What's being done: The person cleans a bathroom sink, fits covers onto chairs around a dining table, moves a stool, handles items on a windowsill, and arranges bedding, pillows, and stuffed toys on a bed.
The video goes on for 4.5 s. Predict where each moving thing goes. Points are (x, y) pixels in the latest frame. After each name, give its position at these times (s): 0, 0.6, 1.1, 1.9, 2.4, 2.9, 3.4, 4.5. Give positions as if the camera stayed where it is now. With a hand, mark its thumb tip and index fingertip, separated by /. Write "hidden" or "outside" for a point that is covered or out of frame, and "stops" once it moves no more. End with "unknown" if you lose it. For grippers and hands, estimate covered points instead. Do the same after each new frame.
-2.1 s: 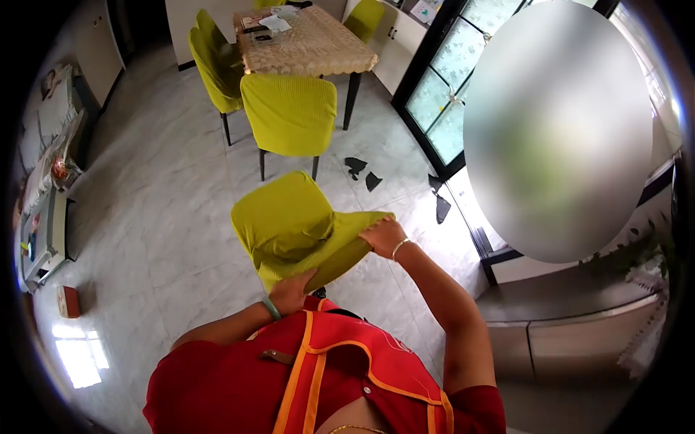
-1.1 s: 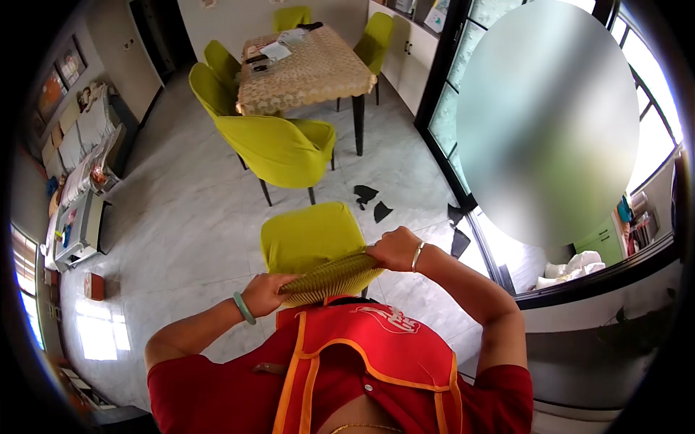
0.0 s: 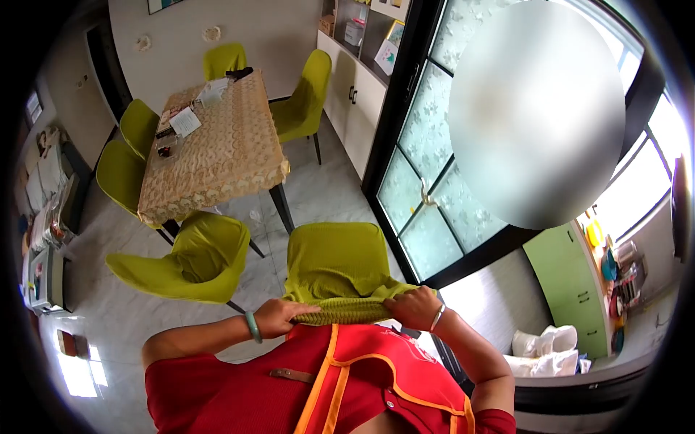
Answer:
green covered chair: (339, 277) (367, 176) (332, 126) (327, 112) (323, 107) (318, 111) (319, 118) (296, 120)
left hand: (299, 326)/(318, 310) (343, 220)/(355, 205) (322, 160)/(330, 150) (341, 131)/(337, 123) (350, 111)/(342, 101) (354, 105)/(345, 95) (354, 114)/(340, 103) (135, 248)/(115, 243)
right hand: (396, 308)/(397, 306) (414, 201)/(412, 199) (375, 137)/(374, 136) (364, 107)/(354, 109) (346, 85)/(337, 88) (345, 80)/(336, 83) (343, 82)/(332, 82) (153, 275)/(135, 257)

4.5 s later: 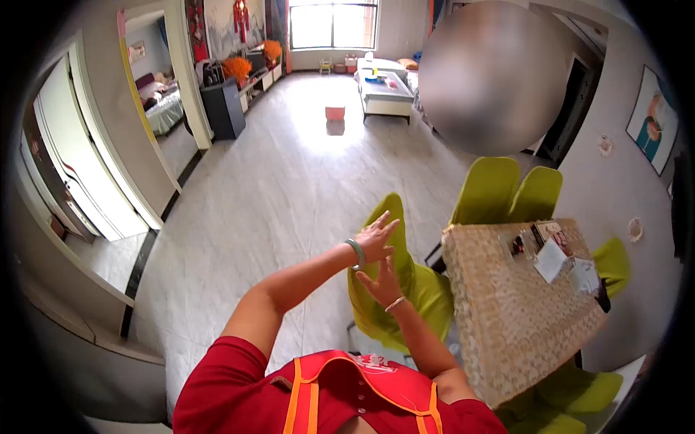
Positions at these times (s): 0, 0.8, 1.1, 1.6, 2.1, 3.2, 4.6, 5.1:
green covered chair: (400, 291) (402, 283) (407, 303) (409, 312) (421, 319) (424, 310) (440, 306) (432, 286)
left hand: (390, 253)/(396, 221) (397, 210)/(397, 190) (397, 236)/(398, 234) (396, 251)/(398, 247) (402, 282)/(407, 276) (412, 266)/(415, 261) (436, 271)/(437, 268) (425, 259)/(430, 256)
right hand: (359, 276)/(382, 250) (352, 275)/(364, 247) (375, 326)/(393, 306) (383, 342)/(395, 328) (405, 355)/(412, 347) (412, 355)/(418, 345) (438, 358)/(445, 348) (429, 337)/(446, 324)

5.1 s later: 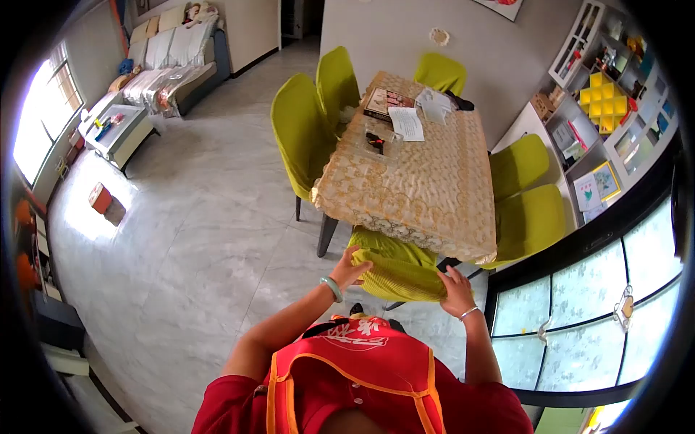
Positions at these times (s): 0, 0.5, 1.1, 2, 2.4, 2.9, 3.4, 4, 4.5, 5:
green covered chair: (397, 267) (359, 293) hidden hidden hidden hidden hidden hidden hidden hidden
left hand: (371, 262)/(360, 249) (289, 283)/(281, 265) (136, 257)/(138, 260) (79, 213)/(85, 212) unknown
right hand: (447, 294)/(443, 274) (308, 293)/(298, 266) (183, 224)/(177, 211) (105, 183)/(104, 177) (92, 163)/(93, 160) (74, 168)/(75, 166) (75, 166)/(76, 163) (77, 173)/(79, 173) (98, 182)/(102, 182) (108, 186)/(109, 191)

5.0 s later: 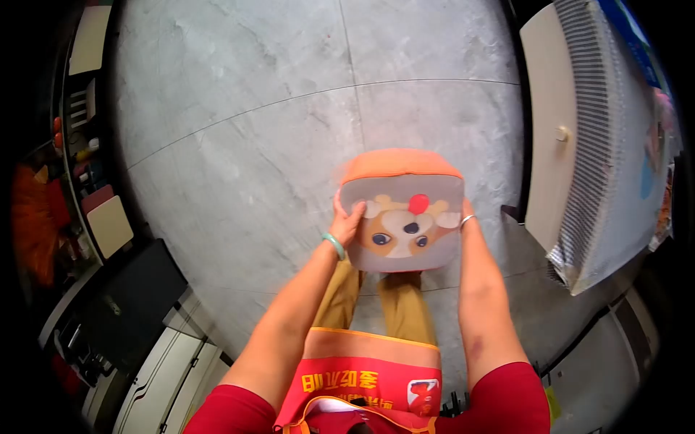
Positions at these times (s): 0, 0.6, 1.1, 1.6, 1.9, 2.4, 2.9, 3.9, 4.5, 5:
orange stool with cartoon dog top: (401, 214) (383, 294) hidden hidden hidden hidden hidden hidden hidden hidden
left hand: (363, 205)/(345, 194) (316, 330)/(308, 304) unknown
right hand: (457, 188)/(442, 189) (461, 271)/(435, 262) unknown

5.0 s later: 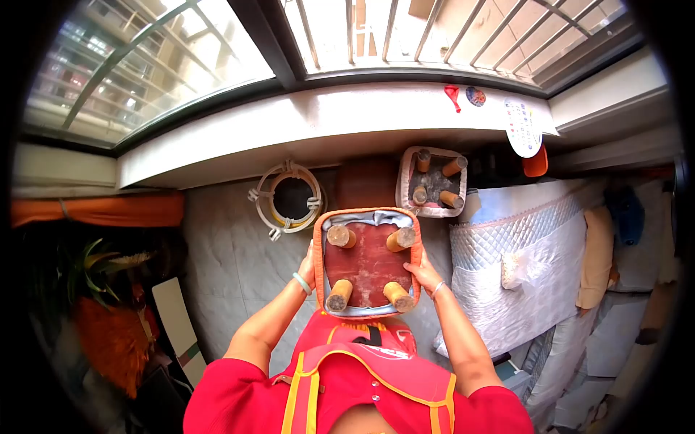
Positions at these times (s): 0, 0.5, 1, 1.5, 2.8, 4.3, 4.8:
orange stool with cartoon dog top: (367, 263) (361, 194) (363, 181) (364, 180) (358, 174) stops
clear plastic bag of snacks: (523, 269) (523, 269) (523, 269) (523, 269) (523, 269) (564, 206) (540, 129)
left hand: (315, 237)/(338, 237) (318, 176)/(332, 180) (354, 191)/(344, 186) (350, 199)/(341, 195) (510, 274)/(518, 247) (607, 222)/(607, 213) (557, 184)/(551, 147)
right hand: (405, 265)/(414, 239) (394, 191)/(400, 176) (425, 198)/(417, 205) (425, 191)/(422, 195) (517, 299)/(515, 303) (593, 213)/(593, 212) (580, 113)/(581, 116)

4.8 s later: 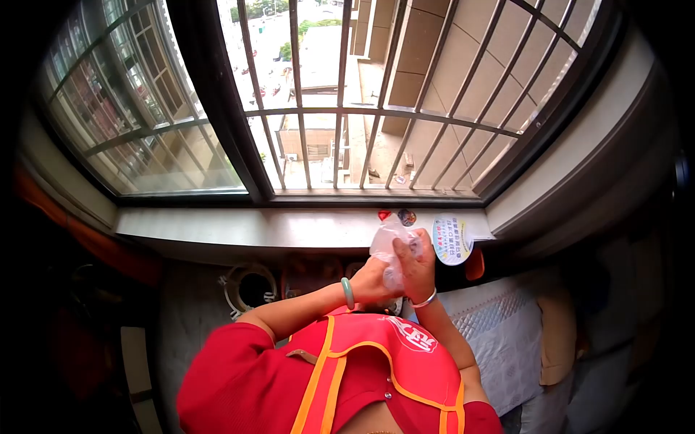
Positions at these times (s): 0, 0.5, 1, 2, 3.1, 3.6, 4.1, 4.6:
clear plastic bag of snacks: (393, 252) (378, 251) (396, 264) (434, 310) (463, 286) (544, 318) (500, 346) (484, 315)
left hand: (406, 288)/(407, 262) (387, 256)/(394, 249) (418, 284)/(412, 266) (449, 314)/(452, 302) (467, 264)/(465, 255) (564, 319)/(562, 316) (519, 343)/(529, 336) (494, 294)/(494, 289)
right hand: (397, 241)/(405, 242) (424, 266)/(431, 220) (418, 286)/(416, 280) (463, 297)/(450, 273) (504, 278)/(493, 283) (518, 312)/(507, 314) (520, 316)/(510, 305) (511, 292)/(511, 287)

